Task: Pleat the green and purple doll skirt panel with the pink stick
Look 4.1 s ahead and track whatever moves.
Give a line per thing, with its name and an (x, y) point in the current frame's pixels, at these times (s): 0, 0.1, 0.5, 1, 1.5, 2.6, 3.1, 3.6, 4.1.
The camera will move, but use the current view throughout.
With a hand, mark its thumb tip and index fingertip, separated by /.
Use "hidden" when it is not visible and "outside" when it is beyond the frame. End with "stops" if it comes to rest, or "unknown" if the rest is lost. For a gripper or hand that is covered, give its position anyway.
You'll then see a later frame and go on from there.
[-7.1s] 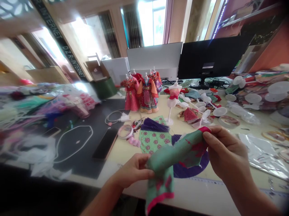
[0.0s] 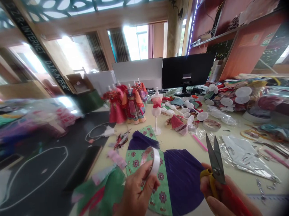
white tape roll: (150, 162) (160, 167) (176, 175) (175, 175) (178, 183) (175, 176) (172, 171) (174, 172) (180, 183)
red and yellow scissors: hidden (216, 175) (213, 185) (211, 189) (217, 198) (208, 192) (203, 189) (206, 182) (219, 179)
left hand: (155, 173)/(155, 161) (164, 174)/(163, 160) (187, 189)/(184, 172) (187, 194)/(190, 177) (191, 202)/(192, 182) (186, 194)/(189, 181) (182, 189)/(187, 176) (184, 191)/(190, 181) (178, 191)/(182, 173)

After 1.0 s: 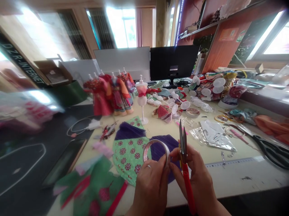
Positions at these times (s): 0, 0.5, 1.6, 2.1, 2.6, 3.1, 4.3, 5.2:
white tape roll: (156, 155) (159, 161) (157, 156) (154, 151) (156, 153) (160, 160) (149, 164) (146, 157)
red and yellow scissors: (184, 161) (188, 167) (183, 164) (179, 162) (182, 157) (191, 152) (190, 158) (184, 157)
left hand: (165, 168)/(168, 155) (169, 174)/(170, 159) (165, 169)/(168, 158) (161, 165)/(166, 154) (163, 167)/(168, 158) (158, 167)/(162, 152) (155, 168)/(155, 154) (151, 160)/(154, 156)
right hand: (174, 162)/(179, 143) (176, 169)/(183, 149) (173, 164)/(180, 147) (171, 163)/(177, 147) (171, 160)/(175, 144) (176, 156)/(178, 144) (173, 162)/(180, 146) (169, 162)/(174, 151)

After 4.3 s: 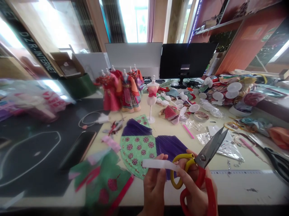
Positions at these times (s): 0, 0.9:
white tape roll: (156, 164) (154, 157)
red and yellow scissors: (198, 165) (191, 163)
left hand: (162, 169)/(162, 155) (159, 162)/(161, 157)
right hand: (181, 166)/(188, 152) (176, 165)/(181, 155)

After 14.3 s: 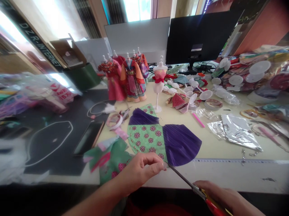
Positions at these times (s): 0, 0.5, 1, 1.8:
red and yellow scissors: hidden hidden (195, 169) (160, 179)
small piece of white tape: (165, 164) (165, 164) (159, 144) (143, 132)
left hand: (164, 164)/(166, 172) (164, 166)/(165, 174) (169, 173)/(160, 145) (162, 165)/(141, 135)

